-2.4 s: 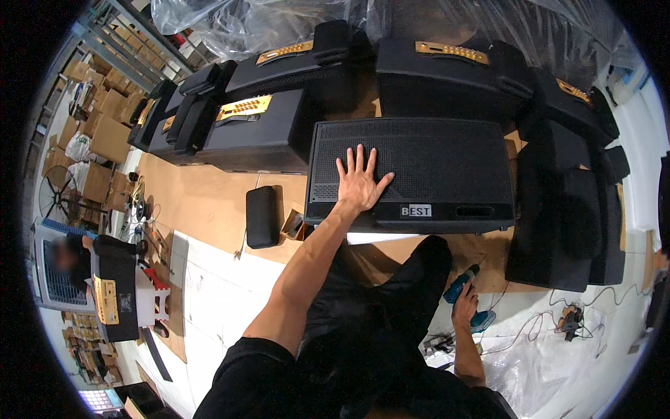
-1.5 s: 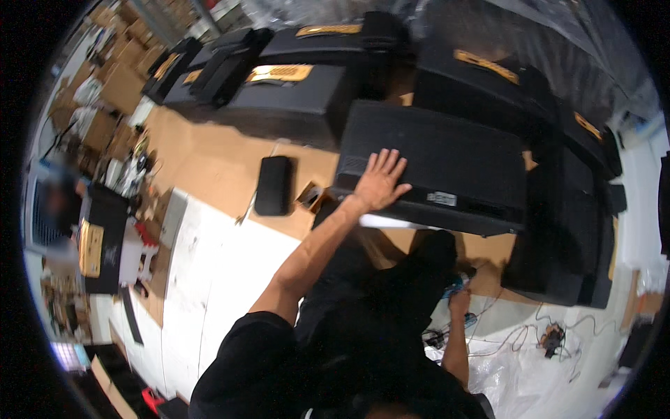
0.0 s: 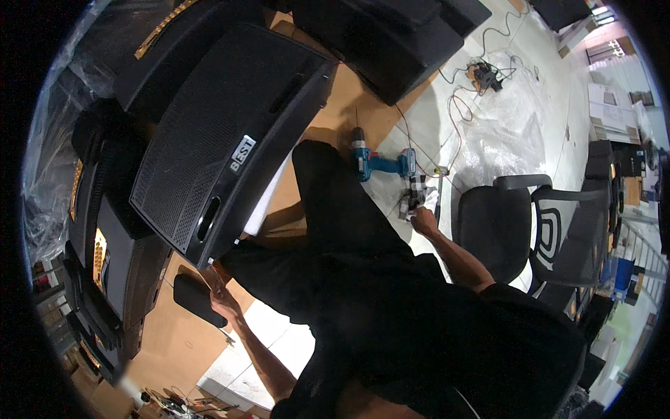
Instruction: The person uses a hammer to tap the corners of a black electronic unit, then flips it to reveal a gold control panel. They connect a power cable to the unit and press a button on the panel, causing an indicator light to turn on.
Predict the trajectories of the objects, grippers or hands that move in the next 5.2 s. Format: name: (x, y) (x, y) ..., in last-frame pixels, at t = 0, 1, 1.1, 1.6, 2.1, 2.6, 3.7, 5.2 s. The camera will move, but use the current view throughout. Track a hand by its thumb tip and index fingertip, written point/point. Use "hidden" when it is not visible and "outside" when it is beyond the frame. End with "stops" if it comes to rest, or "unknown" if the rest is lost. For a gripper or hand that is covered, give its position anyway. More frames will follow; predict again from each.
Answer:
small clear plastic bag of black parts: hidden hidden hidden hidden (261, 320) (230, 348) (268, 308) (262, 308)
left hand: (220, 285)/(216, 280) (314, 259)/(305, 250) (313, 258)/(305, 248) (305, 284)/(292, 279) (277, 297)/(269, 304) (265, 303)/(241, 316) (288, 286)/(274, 284) (266, 303)/(262, 307)
right hand: (410, 217)/(416, 217) (425, 179)/(433, 181) (428, 177)/(435, 180) (423, 168)/(430, 170) (371, 152)/(376, 152) (246, 314)/(244, 305) (290, 286)/(282, 276) (406, 177)/(411, 182)

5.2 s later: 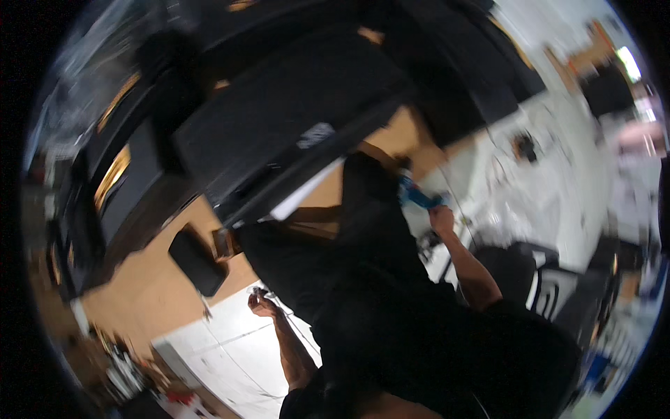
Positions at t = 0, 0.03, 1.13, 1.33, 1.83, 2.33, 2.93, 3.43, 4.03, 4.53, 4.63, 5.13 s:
hammer with steel shaft and black grip: (452, 255) (452, 255) (465, 252) (453, 258) (435, 267) (420, 276) (412, 269) (313, 357) (181, 275) (173, 271) (174, 282) (173, 278)
left hand: (261, 291)/(255, 294) (265, 289)/(259, 291) (276, 128)/(269, 122) (280, 121)/(277, 117) (209, 206)/(207, 205) (213, 202)/(215, 202) (216, 200)/(216, 203) (212, 214)/(219, 217) (271, 243)/(256, 249) (272, 241)/(256, 247) (272, 241)/(256, 248) (269, 245)/(255, 251)
right hand: (432, 210)/(434, 215) (438, 219)/(441, 224) (454, 260)/(452, 266) (452, 261)/(452, 268) (456, 251)/(464, 258) (452, 250)/(457, 252) (447, 237)/(452, 245) (441, 218)/(444, 218) (273, 201)/(284, 201) (267, 201)/(284, 198) (267, 204)/(285, 200) (280, 197)/(297, 198)

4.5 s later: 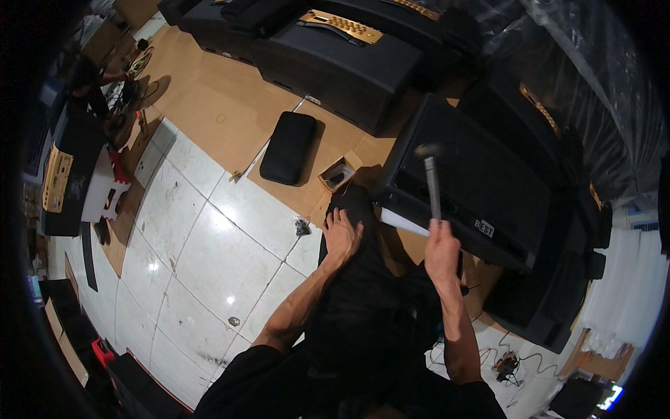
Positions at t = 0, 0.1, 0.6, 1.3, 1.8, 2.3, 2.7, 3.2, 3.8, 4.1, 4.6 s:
hammer with steel shaft and black grip: (433, 194) (419, 197) (436, 200) (431, 295) (427, 289) (427, 289) (428, 290) (427, 290) (515, 286) (523, 275) (525, 272)
left hand: (360, 224)/(344, 210) (359, 224)/(343, 210) (355, 223)/(341, 211) (460, 183)/(459, 176) (516, 234)/(517, 228) (521, 249)/(524, 244) (518, 255)/(522, 244) (520, 254)/(523, 245) (506, 231)/(507, 214) (503, 237)/(504, 217) (505, 237)/(505, 216)
right hand: (431, 222)/(432, 232) (426, 221)/(428, 232) (437, 230)/(434, 242) (421, 315)/(415, 324) (419, 310)/(410, 313) (420, 309)/(408, 314) (421, 311)/(408, 314) (418, 310)/(406, 313) (503, 302)/(495, 306) (513, 289)/(506, 297) (516, 287)/(509, 296)

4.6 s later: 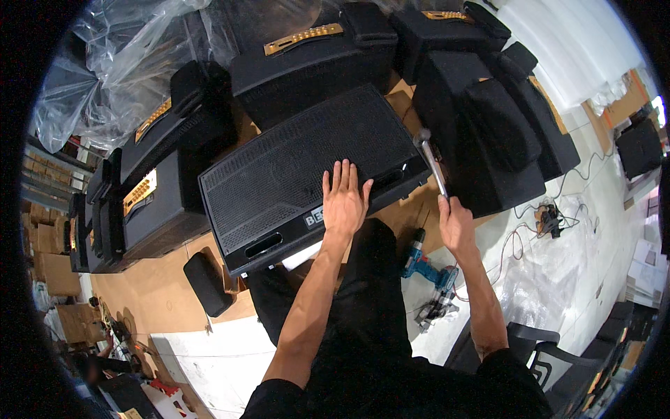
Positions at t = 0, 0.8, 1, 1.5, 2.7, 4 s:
hammer with steel shaft and black grip: (437, 173) (425, 268) (416, 268) (425, 268) (442, 254) (459, 195)
left hand: (370, 181)/(352, 165) (322, 202)/(314, 194) (316, 195)/(311, 192) (354, 101)/(352, 99) (362, 94)/(350, 94) (348, 91)/(337, 94)
right hand: (441, 199)/(448, 208) (423, 284)/(418, 298) (416, 286)/(414, 298) (424, 285)/(420, 298) (436, 270)/(432, 283) (454, 218)/(448, 232)

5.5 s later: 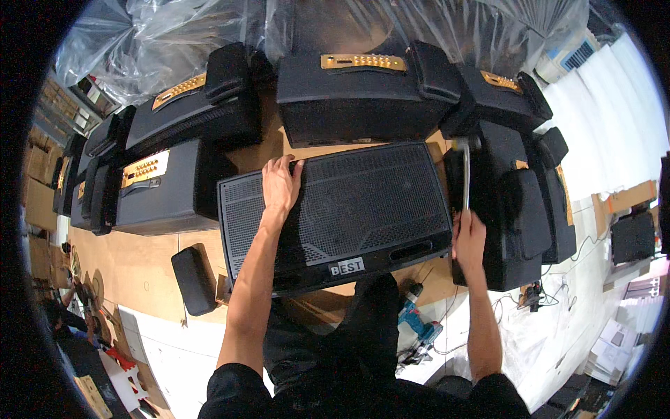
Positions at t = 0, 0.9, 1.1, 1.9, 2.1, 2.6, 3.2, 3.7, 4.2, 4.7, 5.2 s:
hammer with steel shaft and black grip: (466, 189) (407, 309) (401, 306) (401, 306) (400, 306) (400, 302) (389, 285) stops
left hand: (300, 163)/(292, 160) (273, 212)/(270, 205) (231, 189)/(230, 184) (240, 188)/(235, 177) stops
right hand: (464, 213)/(455, 226) (405, 329)/(402, 335) (398, 328)/(395, 335) (398, 328)/(394, 334) (397, 329)/(394, 335) (398, 325)/(393, 332) (390, 314)/(386, 319) stops

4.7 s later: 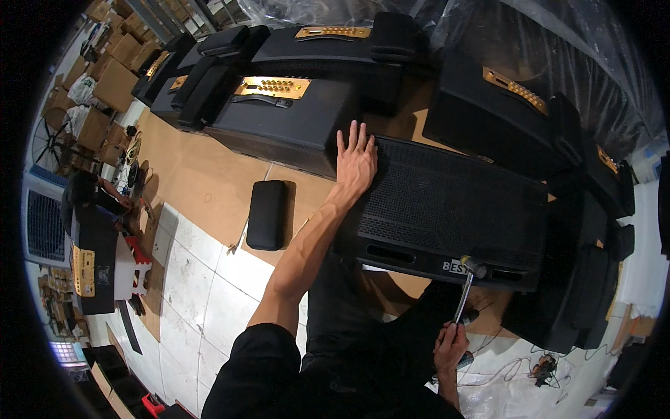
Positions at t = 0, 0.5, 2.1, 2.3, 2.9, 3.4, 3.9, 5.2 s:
hammer with steel shaft and black grip: (462, 303) (467, 302) (397, 165) (401, 148) (406, 155) (555, 236) (555, 209) (462, 349)
left hand: (373, 148)/(370, 134) (372, 147)/(369, 134) (369, 170)/(363, 183) (367, 167)/(361, 178) (367, 168)/(360, 175) (359, 163)/(349, 170) (351, 162)/(339, 170) (407, 264)/(413, 237)
right hand: (452, 325)/(444, 329) (455, 325)/(447, 329) (408, 181)/(416, 193) (407, 174)/(415, 185) (414, 179)/(420, 193) (548, 252)/(539, 261) (550, 226)/(541, 238) (453, 361)/(445, 362)

